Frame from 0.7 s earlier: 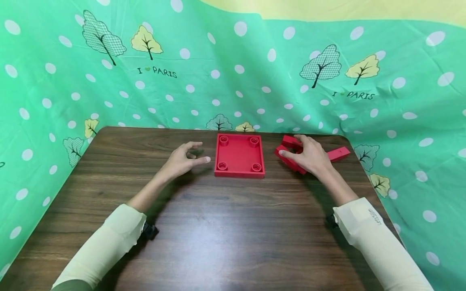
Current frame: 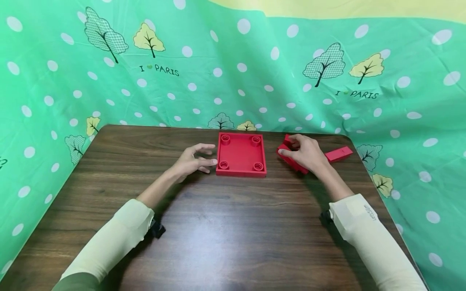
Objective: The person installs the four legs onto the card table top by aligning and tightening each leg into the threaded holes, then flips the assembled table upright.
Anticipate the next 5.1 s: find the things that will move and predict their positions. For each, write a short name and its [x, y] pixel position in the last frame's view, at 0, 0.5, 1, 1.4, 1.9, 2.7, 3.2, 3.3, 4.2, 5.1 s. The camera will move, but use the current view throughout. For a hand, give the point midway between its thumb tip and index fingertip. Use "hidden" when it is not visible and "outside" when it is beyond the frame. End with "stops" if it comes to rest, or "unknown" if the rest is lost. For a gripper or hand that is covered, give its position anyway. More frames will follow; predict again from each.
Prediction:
red table leg: [292, 160] [292, 160] [291, 160] [289, 160] [289, 159] [285, 150] [281, 138] [280, 136] [265, 123] [245, 124]
right hand: [292, 144] [290, 147] [289, 151] [284, 153] [282, 153] [281, 139] [283, 124] [283, 121] [272, 109] [251, 110]

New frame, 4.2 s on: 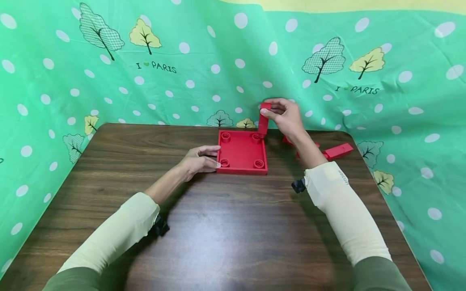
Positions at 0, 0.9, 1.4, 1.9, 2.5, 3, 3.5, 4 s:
red table leg: [264, 120] [243, 121] [236, 121] [230, 121] [226, 124] stops
right hand: [271, 105] [250, 107] [242, 106] [236, 107] [231, 111] stops

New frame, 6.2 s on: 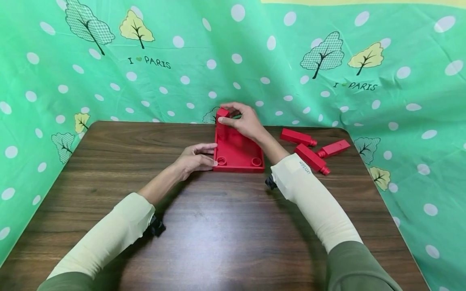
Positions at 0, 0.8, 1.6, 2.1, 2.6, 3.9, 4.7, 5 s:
right hand: [226, 112] [226, 112] [228, 113] [227, 111] [227, 113] [230, 113] [271, 116] [286, 120]

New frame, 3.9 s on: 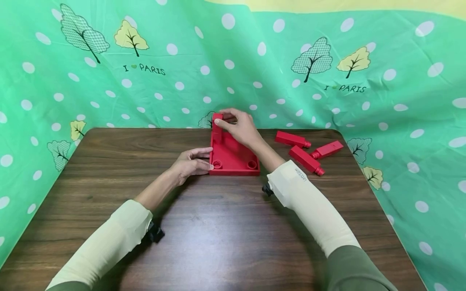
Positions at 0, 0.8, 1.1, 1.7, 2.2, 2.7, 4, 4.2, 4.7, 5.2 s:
red table leg: [307, 160] [307, 160] [307, 160] [307, 160] [307, 160] [306, 161] [292, 150] [290, 146] [281, 139] [275, 135]
right hand: [224, 116] [265, 119] [279, 122] [298, 131] [302, 142] [302, 151] [290, 137] [289, 133] [285, 125] [281, 121]

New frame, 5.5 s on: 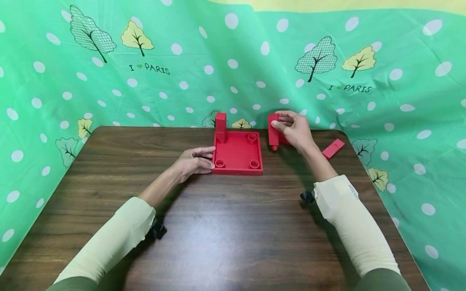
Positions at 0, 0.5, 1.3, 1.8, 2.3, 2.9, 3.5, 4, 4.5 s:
red table leg: [274, 132] [268, 126] [257, 122] [255, 124] stops
right hand: [281, 117] [277, 113] [268, 110] [267, 113] [264, 113] [261, 112] [263, 112] [259, 113] [263, 114]

